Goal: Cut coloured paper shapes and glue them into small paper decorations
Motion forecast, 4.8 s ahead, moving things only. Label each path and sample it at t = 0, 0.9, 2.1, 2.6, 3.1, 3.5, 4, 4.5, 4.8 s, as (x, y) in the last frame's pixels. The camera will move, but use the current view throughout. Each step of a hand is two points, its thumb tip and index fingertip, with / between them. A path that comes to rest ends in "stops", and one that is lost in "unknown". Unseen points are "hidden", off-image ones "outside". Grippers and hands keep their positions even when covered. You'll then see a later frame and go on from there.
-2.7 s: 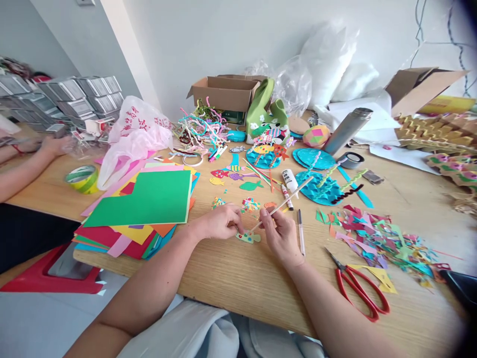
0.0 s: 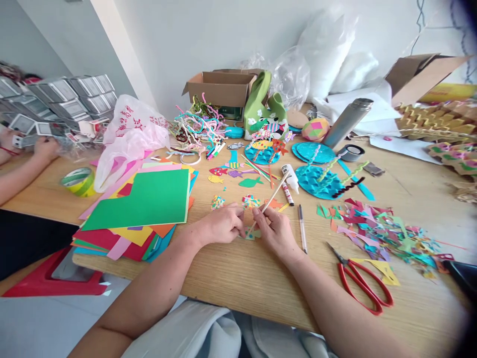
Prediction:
thin wooden stick: (270, 201) (299, 193) (252, 212) (252, 212) (270, 220) (301, 197) (291, 203) (283, 204) (296, 195)
light green polka-dot paper fish: (251, 234) (247, 233) (247, 233) (247, 233) (246, 223) (251, 215) (252, 211) stops
left hand: (238, 228)/(246, 240) (235, 226)/(245, 230) (235, 236)/(235, 232) (235, 237)/(234, 233) (231, 203)/(233, 200) (240, 203)/(248, 208) (245, 211)/(240, 217) (249, 218)/(245, 221) (246, 214)/(241, 218)
right hand: (253, 209)/(257, 225) (280, 197)/(272, 213) (263, 224)/(263, 230) (263, 225)/(263, 231) (260, 223)/(265, 229) (264, 213)/(271, 221) (266, 204)/(262, 216) (249, 220)/(256, 225) (270, 201)/(265, 212)

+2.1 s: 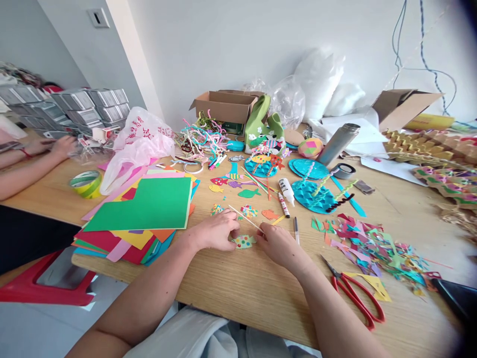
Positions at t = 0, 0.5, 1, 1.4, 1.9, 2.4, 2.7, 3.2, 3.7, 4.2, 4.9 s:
thin wooden stick: (250, 222) (250, 222) (266, 229) (295, 208) (286, 213) (279, 214) (291, 206) (303, 222) (298, 250) (293, 251) (293, 255)
light green polka-dot paper fish: (244, 242) (244, 242) (244, 231) (249, 223) (250, 219) (253, 221) (251, 219) (247, 207) (251, 215) stops
left hand: (233, 244)/(233, 240) (233, 245)/(232, 241) (231, 210)/(232, 208) (239, 211)/(246, 216) (244, 219)/(239, 225) (247, 226)/(243, 228) (245, 222)/(240, 226) (238, 211)/(235, 218) (242, 220)/(237, 226) stops
right hand: (260, 234)/(260, 240) (260, 235)/(260, 241) (257, 231)/(262, 238) (261, 222)/(267, 229) (263, 212)/(260, 225) (247, 228)/(254, 233) (267, 210)/(262, 222) (285, 215)/(270, 232) (262, 241)/(260, 257) (257, 245)/(257, 260) (256, 246)/(256, 260)

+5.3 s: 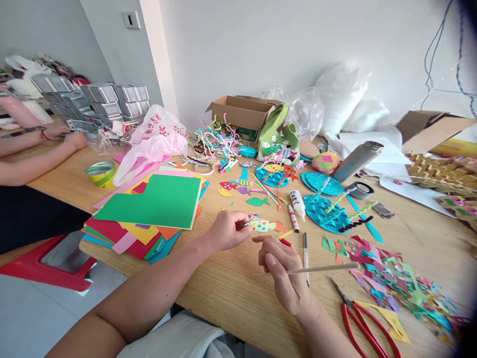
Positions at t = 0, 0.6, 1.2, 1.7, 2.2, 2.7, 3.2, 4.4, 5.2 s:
thin wooden stick: (313, 268) (290, 239) (287, 240) (287, 239) (292, 255) (271, 261) stops
right hand: (268, 253)/(265, 271) (262, 232)/(262, 240) (262, 233)/(264, 245) (262, 235)/(264, 245) (269, 237)/(263, 238) (263, 240)/(256, 230) (262, 242)/(255, 234) stops

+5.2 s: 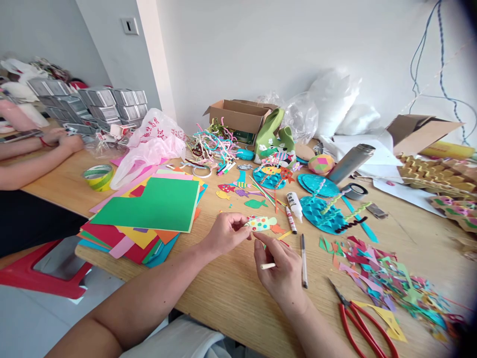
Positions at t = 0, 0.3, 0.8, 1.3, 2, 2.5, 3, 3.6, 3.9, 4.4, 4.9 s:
thin wooden stick: (270, 266) (270, 264) (270, 264) (290, 240) (287, 237) (286, 246) (294, 236) (303, 222) (304, 233) (283, 234) (289, 232)
light green polka-dot paper fish: (262, 224) (262, 224) (261, 223) (264, 225) (260, 230) (256, 215) (259, 221) (260, 231) (259, 232) (259, 249) (259, 248)
left hand: (253, 228)/(252, 237) (254, 229)/(252, 236) (254, 228)/(251, 236) (253, 230)/(252, 239) (254, 234)/(251, 245) (251, 222)/(248, 231) (251, 226)/(248, 232) (258, 232)/(251, 236) (255, 231)/(249, 237) (255, 245)/(250, 249) (255, 243)/(252, 245)
right hand: (257, 243)/(252, 236) (257, 243)/(253, 233) (257, 244)/(252, 235) (260, 235)/(258, 238) (261, 234)/(258, 241) (255, 241)/(255, 250) unknown

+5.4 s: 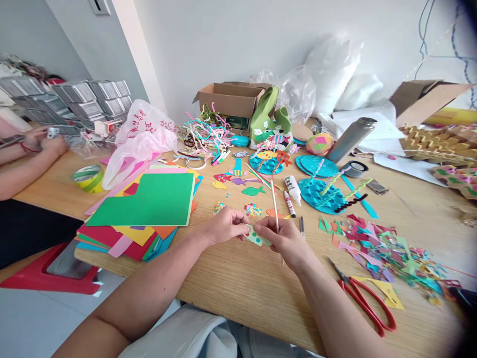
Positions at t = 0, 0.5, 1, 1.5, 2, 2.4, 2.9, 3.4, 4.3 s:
light green polka-dot paper fish: (256, 236) (255, 234) (253, 232) (255, 233) (255, 232) (255, 232) (255, 231) (256, 226) (258, 222)
left hand: (252, 231)/(250, 235) (252, 228)/(248, 232) (251, 226)/(248, 233) (250, 226)/(246, 232) (251, 226)/(247, 233) (251, 225)/(246, 231) (251, 226)/(246, 232) (251, 220)/(247, 227) (251, 218)/(247, 226)

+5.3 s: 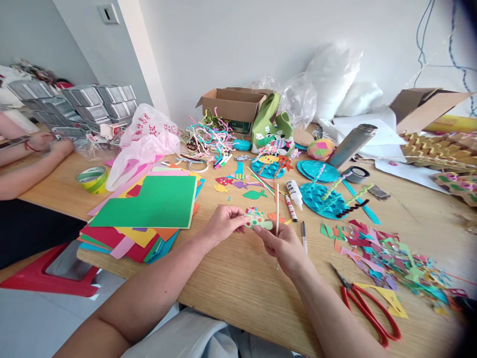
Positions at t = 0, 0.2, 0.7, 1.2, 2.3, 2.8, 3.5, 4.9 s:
thin wooden stick: (277, 224) (278, 223) (277, 223) (284, 222) (319, 212) (315, 221) (319, 220) (327, 220)
light green polka-dot paper fish: (258, 222) (259, 222) (259, 224) (257, 222) (231, 186) (227, 171) hidden (227, 173)
left hand: (252, 218)/(249, 225) (253, 219)/(250, 228) (253, 221)/(250, 227) (252, 218)/(248, 225) (226, 188)/(222, 197) (223, 171)/(220, 172) unknown
right hand: (253, 227)/(263, 234) (253, 227)/(263, 234) (253, 226)/(263, 235) (259, 220)/(266, 232) (306, 202)/(283, 211) (315, 205)/(284, 213) (318, 203)/(290, 213) (328, 202)/(304, 212)

